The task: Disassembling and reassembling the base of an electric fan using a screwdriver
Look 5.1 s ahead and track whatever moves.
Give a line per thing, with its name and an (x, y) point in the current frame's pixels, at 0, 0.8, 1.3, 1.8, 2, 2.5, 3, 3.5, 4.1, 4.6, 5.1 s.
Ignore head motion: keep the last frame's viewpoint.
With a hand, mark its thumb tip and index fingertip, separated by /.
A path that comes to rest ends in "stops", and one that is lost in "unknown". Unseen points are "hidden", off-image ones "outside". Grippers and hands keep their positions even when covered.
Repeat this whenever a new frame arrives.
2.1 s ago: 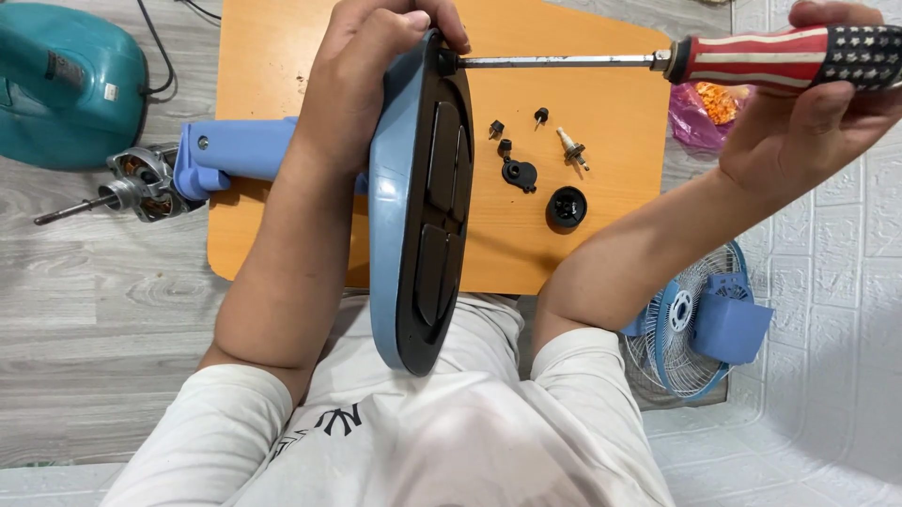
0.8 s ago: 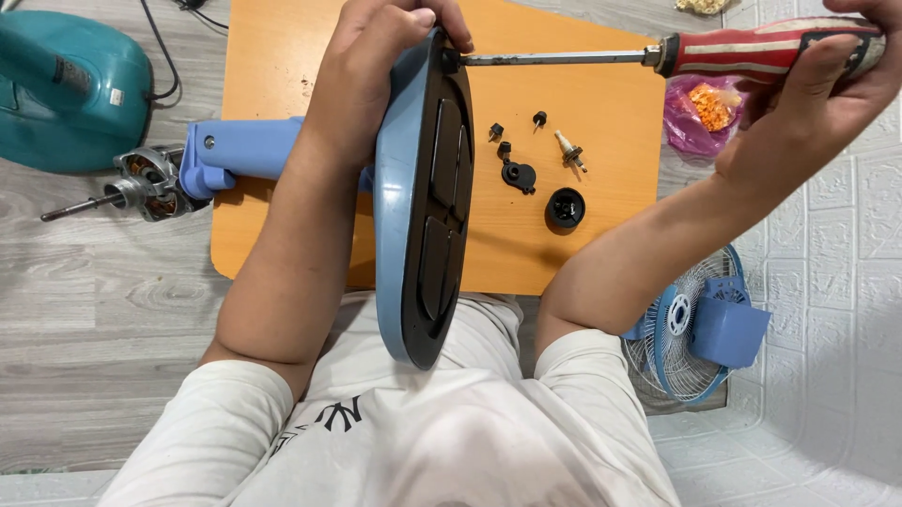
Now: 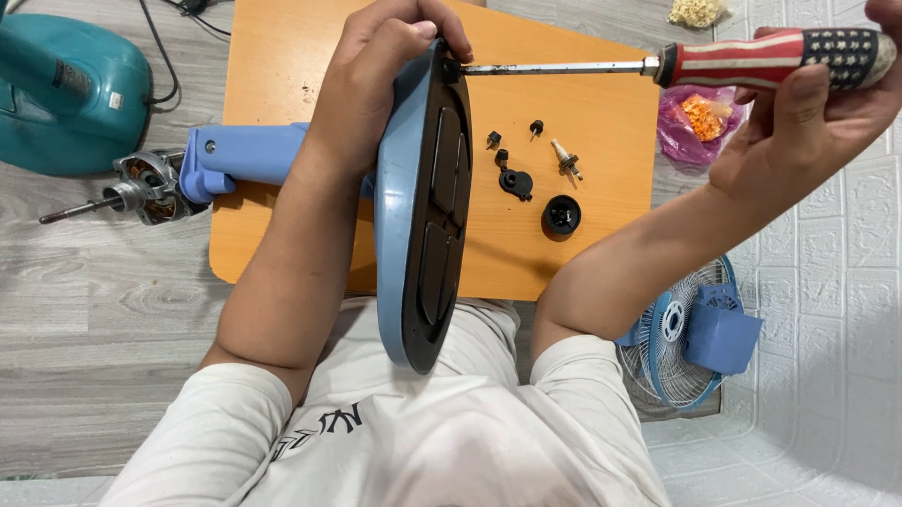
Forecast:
screwdriver with American flag handle: (672, 65) (778, 271) (721, 483) (745, 438) (744, 466) (808, 343) (660, 141) (639, 137) (629, 134) (632, 138) (636, 139)
left hand: (424, 41)/(465, 50) (418, 39)/(459, 52) (422, 23)/(468, 32) (435, 44)/(476, 49) (427, 44)/(470, 51) (375, 9)/(421, 40) (416, 113)/(411, 61) (423, 327)/(429, 142) (430, 341)/(444, 237) (429, 342)/(435, 282) (426, 322)/(437, 300)
right hand: (812, 73)/(886, 26) (807, 370)/(649, 306) (788, 495)/(681, 467) (833, 456)/outside (836, 466)/outside (848, 397)/(738, 420) (823, 88)/(761, 69) (741, 109)/(720, 100) (725, 107)/(704, 97) (726, 106)/(704, 99) (735, 107)/(704, 99)

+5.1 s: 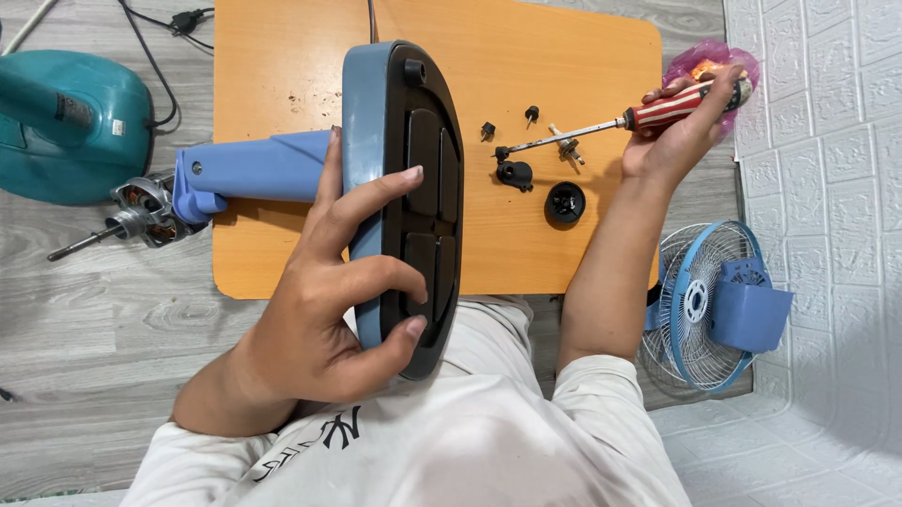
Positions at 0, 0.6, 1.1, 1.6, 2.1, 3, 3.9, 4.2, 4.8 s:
screwdriver with American flag handle: (633, 120) (687, 227) (663, 282) (676, 330) (685, 350) (671, 371) (675, 370) (675, 372) (665, 375)
black rubber foot with screw: (502, 152) (492, 244) (457, 289) (449, 296) (447, 306) (450, 316) (456, 306) (455, 307) (449, 304)
left hand: (413, 332)/(422, 309) (452, 311)/(451, 236) (438, 301)/(442, 293) (431, 294)/(436, 297) (430, 300)/(439, 299) (436, 306)/(442, 308) (438, 306)/(441, 306) (436, 307)/(440, 307) (429, 302)/(431, 307)
right hand: (735, 79)/(703, 71) (821, 243)/(782, 187) (807, 322)/(787, 249) (831, 405)/(822, 324) (845, 435)/(835, 352) (841, 467)/(830, 388) (829, 472)/(826, 391) (841, 466)/(828, 390) (795, 497)/(863, 412)

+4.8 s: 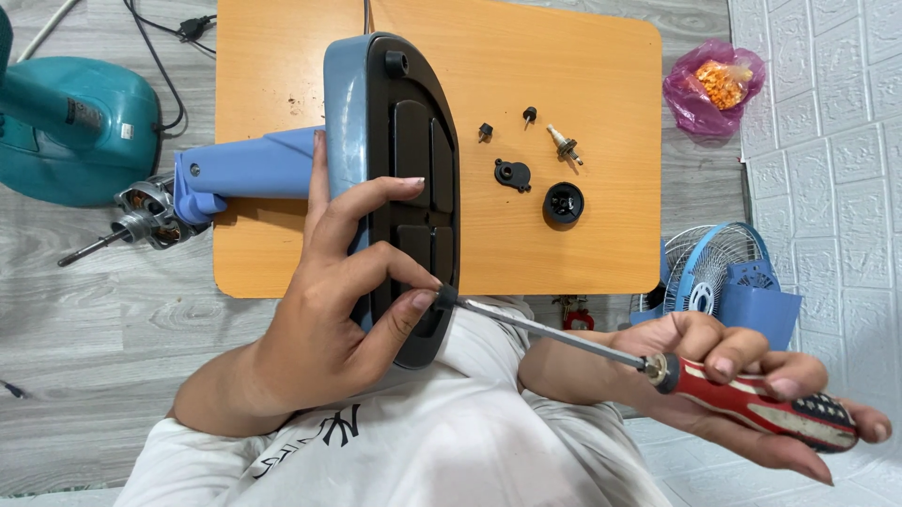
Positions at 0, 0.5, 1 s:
screwdriver with American flag handle: (665, 372) (660, 344) (632, 315)
black rubber foot with screw: (445, 297) (455, 293) (441, 326)
left hand: (425, 294)/(427, 299) (433, 295)/(436, 292) (413, 284)/(442, 261)
right hand: (798, 494)/(866, 407) (782, 428)/(831, 371) (768, 349)/(787, 274)

